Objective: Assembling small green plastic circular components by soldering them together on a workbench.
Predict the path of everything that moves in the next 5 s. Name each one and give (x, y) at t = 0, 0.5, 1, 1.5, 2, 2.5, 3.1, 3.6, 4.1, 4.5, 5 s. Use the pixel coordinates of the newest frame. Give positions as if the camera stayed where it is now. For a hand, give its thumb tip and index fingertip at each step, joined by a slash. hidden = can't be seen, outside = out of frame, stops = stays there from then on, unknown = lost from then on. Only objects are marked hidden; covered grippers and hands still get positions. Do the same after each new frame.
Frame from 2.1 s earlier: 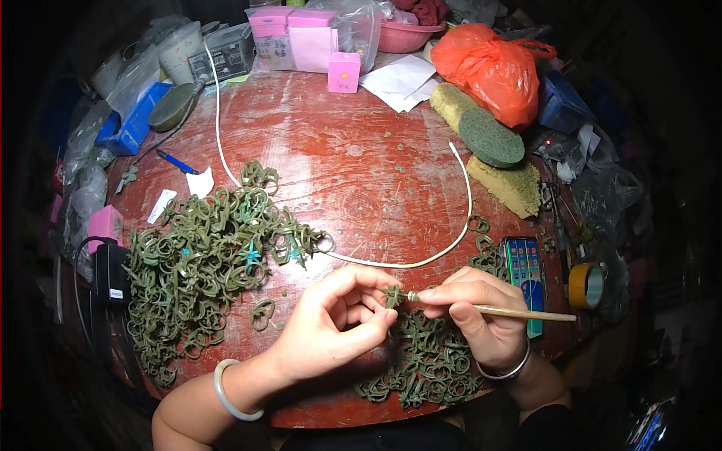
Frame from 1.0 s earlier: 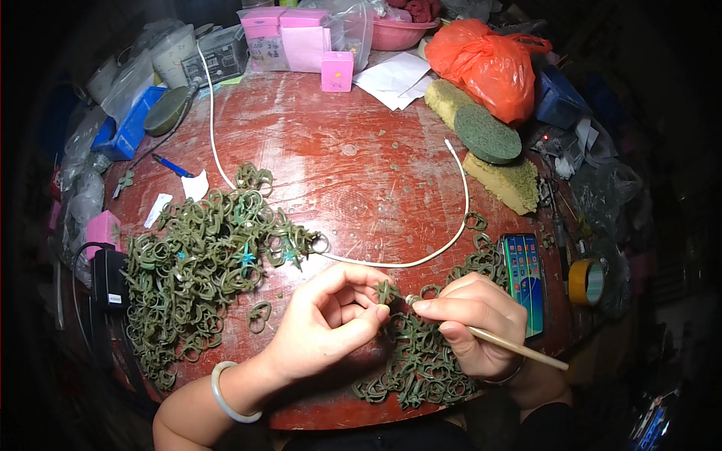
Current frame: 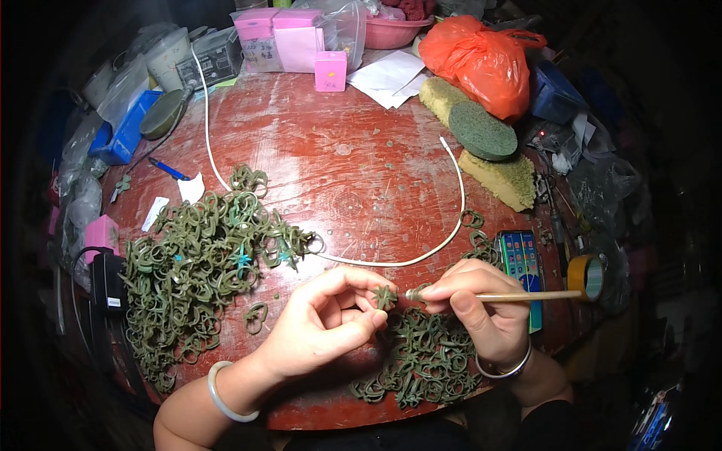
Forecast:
wooden-handled craft knife: (490, 297) (491, 284) (453, 297) (466, 298) (452, 308) (475, 309) (489, 295) (421, 304) (454, 305) (475, 320) (484, 319)
green plastic ring: (384, 298) (394, 313) (349, 300) (332, 306) (348, 323) (338, 310) hidden hidden hidden hidden hidden
green plastic ring: hidden hidden hidden (444, 293) (413, 326) (392, 301) (351, 295) hidden hidden hidden hidden
left hand: (378, 324)/(388, 287) (385, 337)/(395, 300) (368, 311)/(371, 291) (377, 304)/(376, 305) (392, 335)/(404, 307) (384, 323)/(390, 293) (370, 308)/(373, 279) (366, 288)/(364, 282) (385, 322)/(388, 287) (379, 315)/(377, 282) (377, 314)/(375, 279)
right hand: (452, 297)/(431, 292) (456, 284)/(433, 289) (436, 299)/(441, 281) (452, 293)/(457, 281) (419, 321)/(421, 307) (464, 312)/(442, 279) (437, 294)/(436, 269) (403, 305)/(402, 288) (415, 315)/(421, 292) (438, 308)/(434, 288) (442, 299)/(433, 286)

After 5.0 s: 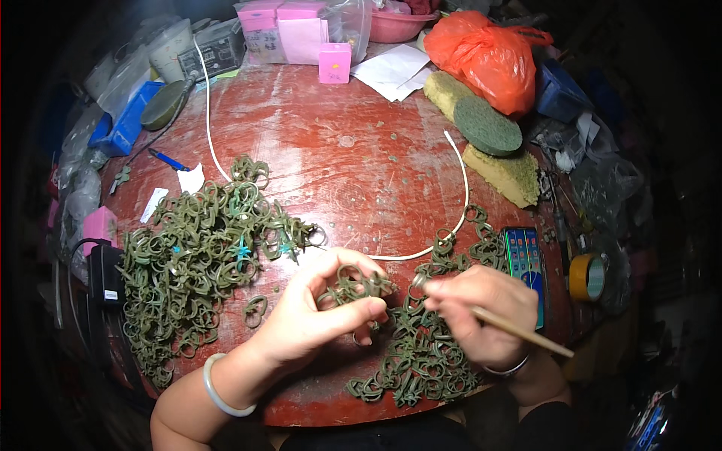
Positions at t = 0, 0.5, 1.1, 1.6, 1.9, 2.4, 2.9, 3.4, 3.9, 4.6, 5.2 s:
wooden-handled craft knife: (487, 316) (474, 307) (433, 320) (472, 294) (467, 315) (482, 329) (482, 327) (487, 320) (502, 288) (509, 282) (496, 307)
green plastic ring: hidden hidden (392, 326) (393, 295) (391, 293) (396, 299) (393, 295) (392, 293) (393, 294) (377, 308) hidden
bunch of green plastic rings: (347, 288) (353, 294) (373, 316) (349, 294) (348, 292) (353, 298) (349, 296) (347, 295) (349, 295) (350, 285) (340, 311)
left hand: (379, 309)/(377, 273) (387, 307)/(390, 285) (397, 338)/(397, 300) (388, 315)/(390, 283) (383, 310)/(383, 279) (388, 315)/(385, 286) (389, 312)/(383, 281) (387, 310)/(382, 282) (385, 309)/(384, 283) (373, 301)/(381, 277) (376, 311)/(385, 315)
right hand: (445, 294)/(437, 281) (433, 298)/(428, 270) (405, 319)/(402, 305) (442, 291)/(433, 266) (442, 311)/(435, 277) (426, 320)/(428, 300) (433, 314)/(425, 294) (438, 311)/(431, 293) (470, 284)/(453, 283) (490, 278)/(462, 285) (461, 313)/(439, 307)

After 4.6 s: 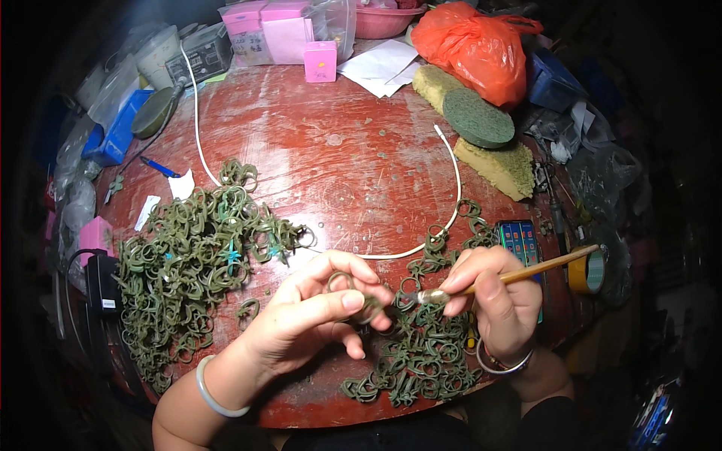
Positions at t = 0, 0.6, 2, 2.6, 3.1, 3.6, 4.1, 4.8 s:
wooden-handled craft knife: (503, 278) (490, 305) (466, 303) (477, 308) (471, 287) (453, 324) (455, 270) (464, 315)
green plastic ring: hidden (384, 322) (387, 295) (373, 284) hidden hidden hidden hidden
green plastic ring: hidden hidden hidden hidden (414, 278) (387, 302) (369, 288) hidden
green plastic ring: hidden hidden hidden hidden hidden hidden (430, 257) (403, 298)
bunch of green plastic rings: (340, 285) (331, 311) (350, 308) (342, 295) (347, 295) (354, 302) (344, 289) hidden
left hand: (364, 301)/(372, 276) (368, 311)/(377, 315) (386, 321)/(385, 281) (370, 303)/(373, 275) (382, 308)/(378, 283) (384, 323)/(384, 293) (365, 305)/(371, 274) (362, 285)/(377, 282)
right hand: (484, 274)/(455, 282) (454, 312)/(431, 305) (439, 306)/(418, 284) (437, 285)/(433, 263) (421, 287)/(432, 273) (413, 344)/(414, 302) (439, 264)/(436, 240) (424, 307)/(420, 298)

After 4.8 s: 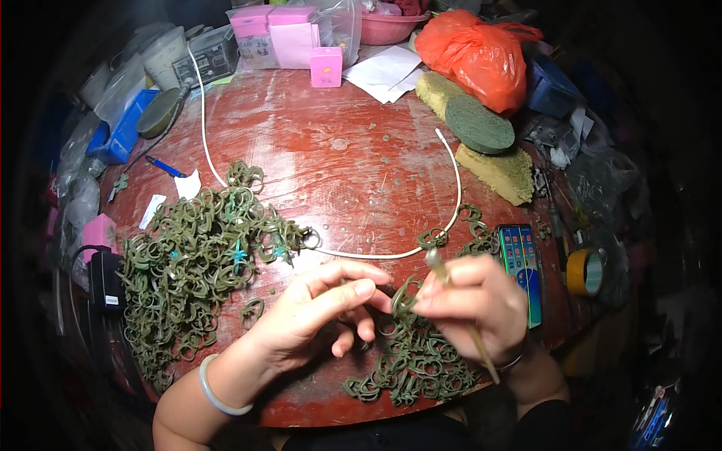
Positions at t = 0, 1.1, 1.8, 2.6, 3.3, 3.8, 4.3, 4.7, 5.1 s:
wooden-handled craft knife: (463, 315) (497, 312) (431, 310) (476, 320) (528, 245) (476, 248) (494, 245) (447, 303) (462, 312)
green plastic ring: (404, 299) (371, 287) hidden hidden hidden hidden hidden hidden hidden
green plastic ring: (432, 239) (432, 239) (393, 305) (379, 283) hidden hidden hidden hidden hidden
green plastic ring: (469, 213) (469, 213) (469, 213) (469, 213) (469, 213) (464, 216) (463, 220) (392, 305) (376, 283)
bunch of green plastic rings: hidden (340, 297) (346, 306) (343, 292) (295, 256) (286, 207) stops
left hand: (364, 286)/(378, 284) (376, 310)/(376, 276) (376, 301)/(391, 293) (374, 308)/(371, 276) (324, 260)/(312, 236) (293, 250)/(300, 206) (347, 286)/(348, 254) (384, 329)/(387, 287) (368, 306)/(373, 275)
right hand: (424, 308)/(421, 298) (451, 291)/(440, 273) (415, 310)/(407, 303) (439, 306)/(425, 294) (492, 224)/(476, 216) (469, 227)/(463, 213) (474, 225)/(469, 216) (410, 301)/(414, 285) (434, 301)/(425, 277)

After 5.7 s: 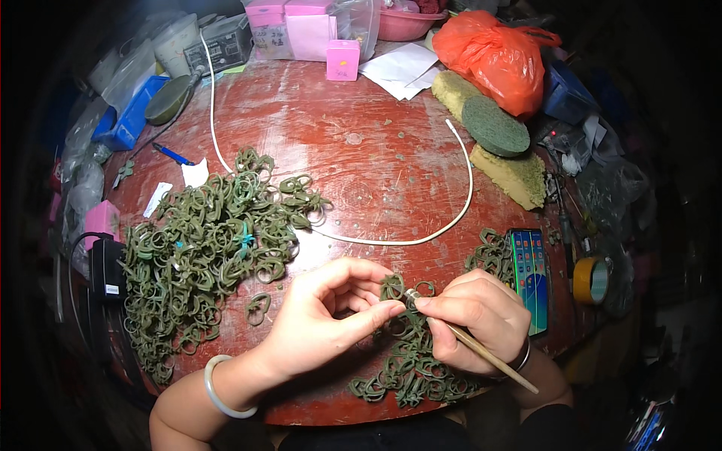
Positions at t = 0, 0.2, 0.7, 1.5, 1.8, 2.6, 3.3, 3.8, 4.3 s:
wooden-handled craft knife: (466, 338) (464, 338) (470, 336) (478, 329) (480, 328) (454, 299) (495, 295) (487, 311) (499, 295)
green plastic ring: (391, 288) (393, 287) (393, 287) (393, 292) (395, 293) (367, 296) (342, 298) (338, 296) hidden
green plastic ring: hidden hidden hidden hidden hidden (417, 301) (393, 292) (388, 285) (361, 274)
left hand: (394, 310)/(388, 277) (396, 309)/(387, 278) (396, 311)/(389, 279) (398, 316)/(394, 285) (396, 315)/(393, 285) (371, 292)/(365, 293) (391, 317)/(394, 281) (389, 311)/(386, 276) (377, 289)/(378, 271)
right hand: (434, 314)/(425, 301) (433, 313)/(425, 301) (436, 315)/(430, 299) (444, 310)/(436, 298) (443, 309)/(437, 294) (434, 298)/(431, 285) (482, 309)/(445, 279) (442, 302)/(437, 289) (449, 302)/(441, 293)

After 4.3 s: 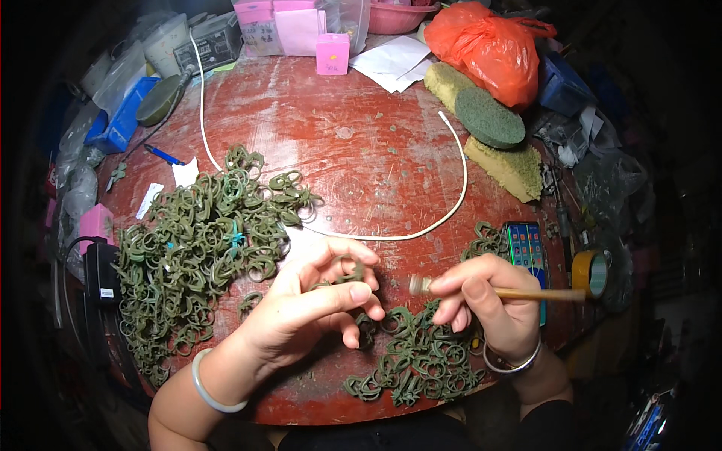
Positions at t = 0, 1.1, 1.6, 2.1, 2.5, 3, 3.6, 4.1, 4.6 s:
wooden-handled craft knife: (496, 292) (453, 304) (455, 320) (474, 315) (489, 300) (490, 293) (457, 301) (461, 292) (487, 316)
green plastic ring: hidden (397, 305) (390, 292) (385, 291) (381, 284) (371, 277) hidden hidden hidden
green plastic ring: hidden hidden hidden hidden hidden hidden (409, 302) (409, 317) (385, 282)
left hand: (369, 287)/(371, 268) (397, 325)/(394, 291) (388, 314)/(394, 277) (385, 311)/(392, 276) (382, 309)/(386, 273) (371, 297)/(375, 261) (375, 289)/(382, 278) (388, 332)/(389, 316) (380, 314)/(385, 268)
right hand: (444, 299)/(436, 290) (407, 317)/(422, 307) (436, 330)/(431, 282) (440, 310)/(428, 293) (451, 297)/(442, 275) (446, 288)/(440, 269) (423, 315)/(428, 304) (425, 309)/(420, 298) (458, 304)/(452, 277)

